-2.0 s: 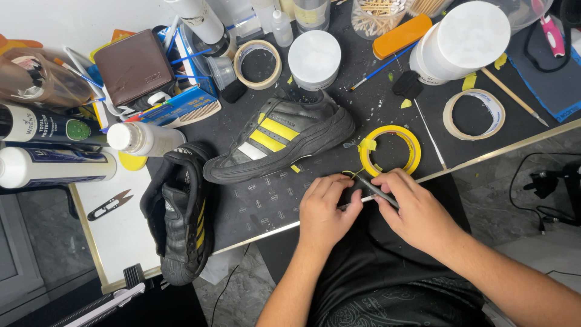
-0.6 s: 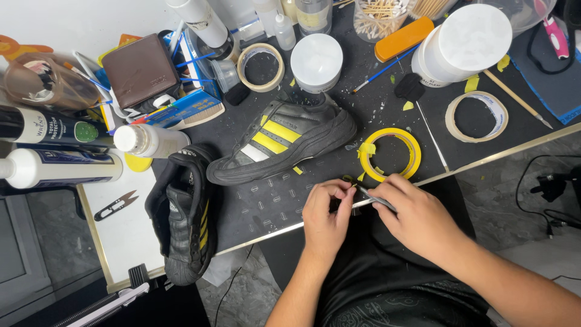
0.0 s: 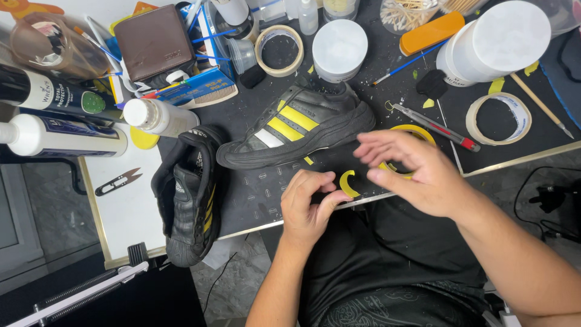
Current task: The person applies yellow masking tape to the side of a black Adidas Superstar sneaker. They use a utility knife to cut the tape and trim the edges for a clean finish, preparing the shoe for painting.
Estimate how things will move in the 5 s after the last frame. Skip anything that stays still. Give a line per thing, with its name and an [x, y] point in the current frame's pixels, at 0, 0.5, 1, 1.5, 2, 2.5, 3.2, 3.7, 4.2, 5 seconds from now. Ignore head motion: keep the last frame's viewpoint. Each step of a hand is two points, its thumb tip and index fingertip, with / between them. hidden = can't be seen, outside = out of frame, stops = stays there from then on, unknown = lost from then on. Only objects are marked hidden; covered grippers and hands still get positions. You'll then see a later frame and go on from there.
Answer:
black sneaker with yellow-taped stripes: [298, 127] [298, 127] [299, 132] [293, 151] [288, 153] [301, 136] stops
strip of yellow masking tape: [347, 183] [345, 156] [347, 129] [331, 152] [328, 160] [328, 162] stops
left hand: [351, 197]/[331, 178] [331, 187]/[311, 177] [284, 164]/[270, 134] [256, 153]/[238, 111] [303, 166]/[237, 140] [325, 172]/[259, 135] [329, 177]/[277, 144] [332, 179]/[278, 146] [332, 179]/[280, 148] [334, 182]/[282, 150]
right hand: [374, 175]/[362, 141] [350, 152]/[342, 137] [346, 131]/[341, 109] [331, 153]/[329, 140] [330, 161]/[323, 139] [331, 161]/[327, 154] [326, 164]/[323, 156] [325, 165]/[325, 156] [326, 165]/[328, 156] [324, 169]/[331, 157]

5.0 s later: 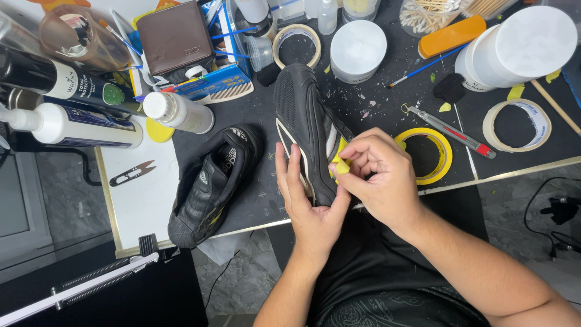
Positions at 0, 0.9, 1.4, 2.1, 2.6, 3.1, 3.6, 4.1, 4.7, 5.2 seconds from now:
black sneaker with yellow-taped stripes: [311, 136] [316, 146] [316, 146] [317, 147] [317, 147] [325, 157] [324, 158] [324, 157] [328, 157] [323, 169]
grey and red utility knife: [452, 132] [452, 132] [452, 132] [452, 132] [452, 132] [452, 132] [452, 132] [452, 132] [452, 132] [441, 123]
strip of yellow masking tape: [340, 165] [339, 171] [338, 167] [340, 167] [338, 168] [329, 160] [327, 163] [329, 163] [326, 158] [319, 164]
left hand: [344, 181]/[294, 146] [332, 187]/[287, 152] [332, 178]/[289, 149] [333, 178]/[292, 151] [332, 179]/[291, 150] [313, 167]/[291, 136] [323, 172]/[296, 135] [324, 173]/[296, 137] [327, 157]/[297, 111] [325, 159]/[333, 154]
right hand: [335, 167]/[343, 156] [347, 169]/[349, 163] [346, 168]/[347, 162] [345, 164]/[350, 160] [342, 163]/[346, 159] [351, 157]/[344, 149] [341, 159]/[344, 157] [342, 159]/[346, 158] [357, 154]/[352, 141] [454, 138]/[450, 119]

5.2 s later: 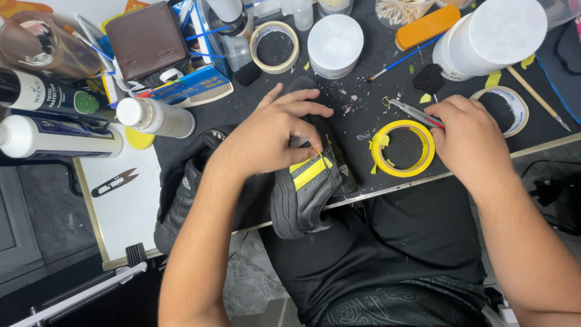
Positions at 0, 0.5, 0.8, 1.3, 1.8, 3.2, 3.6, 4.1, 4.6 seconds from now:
black sneaker with yellow-taped stripes: [307, 168] [302, 166] [303, 174] [304, 175] [312, 152] [308, 158] stops
grey and red utility knife: [422, 116] [439, 106] [422, 115] [408, 136] [406, 125] [304, 139] [306, 139] [308, 140] hidden
strip of yellow masking tape: [302, 163] [292, 161] [292, 165] [291, 169] [293, 147] stops
left hand: [308, 159]/[316, 153] [302, 153]/[303, 146] [296, 155]/[292, 147] [293, 153]/[290, 146] [292, 130]/[288, 125] stops
right hand: [436, 131]/[431, 111] [447, 115]/[440, 98] [419, 122]/[411, 104] [399, 141]/[390, 124] [397, 135]/[389, 115] [321, 151]/[310, 136] [326, 153]/[313, 139] [328, 153]/[316, 139] [320, 150]/[308, 135]

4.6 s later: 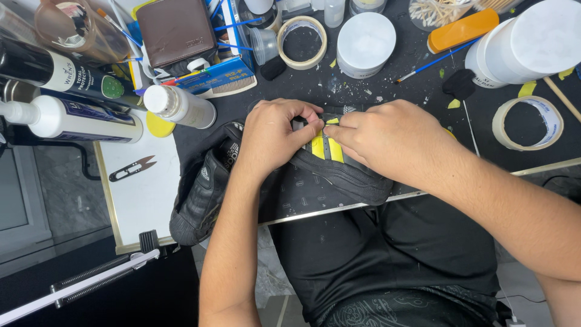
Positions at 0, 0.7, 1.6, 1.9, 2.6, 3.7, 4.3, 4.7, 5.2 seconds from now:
black sneaker with yellow-taped stripes: [327, 156] [327, 157] [326, 148] [324, 145] [322, 162] [346, 140] [342, 135] [343, 133] [364, 144]
grey and red utility knife: hidden hidden hidden hidden [359, 134] [375, 110] [368, 120] [378, 118] [400, 111]
strip of yellow masking tape: [318, 144] [317, 144] [318, 146] [314, 143] [310, 157] [332, 144] [329, 139] [329, 139] [357, 157]
small yellow tape offcut: hidden hidden hidden [305, 109] [282, 131] [292, 127] [301, 97] [284, 88] [332, 139]
left hand: [320, 126]/[313, 125] [320, 124]/[313, 122] [311, 119]/[309, 120] [299, 101]/[295, 103] [303, 140]/[278, 122] [329, 121]/[295, 118] [309, 99]/[301, 91] [277, 94]/[275, 86] [355, 167]/[325, 134]
right hand: [344, 148]/[332, 132] [349, 149]/[336, 135] [340, 184]/[316, 149] [340, 184]/[313, 152] [341, 154]/[343, 122] [354, 133]/[352, 99] [353, 138]/[347, 108] [356, 129]/[365, 96] [381, 129]/[374, 108]

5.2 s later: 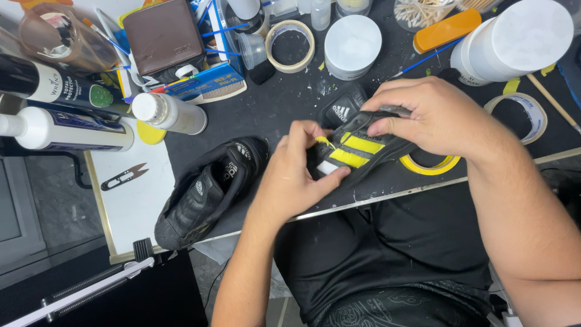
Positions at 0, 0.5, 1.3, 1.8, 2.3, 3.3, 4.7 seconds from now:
grey and red utility knife: [390, 112] [380, 156] [364, 160] [362, 160] [364, 161] [370, 162] [365, 162]
strip of yellow masking tape: [349, 158] [337, 155] [339, 158] stops
small yellow tape offcut: [323, 141] [301, 135] [305, 146] stops
left hand: [347, 168]/[316, 136] [333, 156]/[303, 130] [335, 158]/[306, 141] [336, 159]/[306, 143] [336, 158]/[306, 142] [335, 159]/[305, 143] [338, 161]/[308, 146]
right hand: [372, 130]/[365, 109] [374, 167]/[374, 148] [374, 173]/[370, 155] [375, 174]/[369, 155] [378, 175]/[372, 158] [387, 176]/[381, 160] [381, 178]/[375, 162]

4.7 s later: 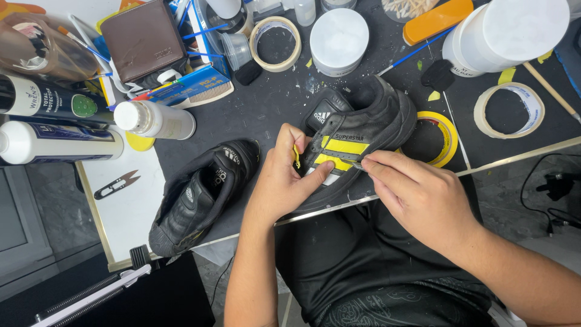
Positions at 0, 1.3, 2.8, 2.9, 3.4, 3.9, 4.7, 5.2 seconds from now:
black sneaker with yellow-taped stripes: [348, 141] [347, 140] [346, 140] [346, 140] [344, 138] [347, 139] [339, 135] [345, 126]
grey and red utility knife: [358, 165] [356, 164] [380, 164] [368, 165] [430, 124] [432, 128] [443, 145] [443, 145]
strip of yellow masking tape: [334, 163] [332, 160] [335, 159] [334, 158] [330, 155] [331, 157] [326, 148] [338, 156]
small yellow tape offcut: [296, 154] [295, 153] [300, 145] [299, 144] [293, 141] [291, 142] hidden hidden
left hand: [330, 164]/[298, 151] [329, 161]/[296, 149] [333, 159]/[303, 142] [329, 157]/[301, 142] [325, 149]/[297, 140] [311, 138]/[297, 140] [278, 146]/[271, 138] [322, 134]/[315, 133]
right hand: [374, 181]/[367, 165] [368, 175]/[365, 162] [361, 171]/[348, 149] [365, 169]/[353, 145] [425, 133]/[419, 106] [420, 128]/[437, 104] [341, 179]/[339, 146] [342, 182]/[341, 150]

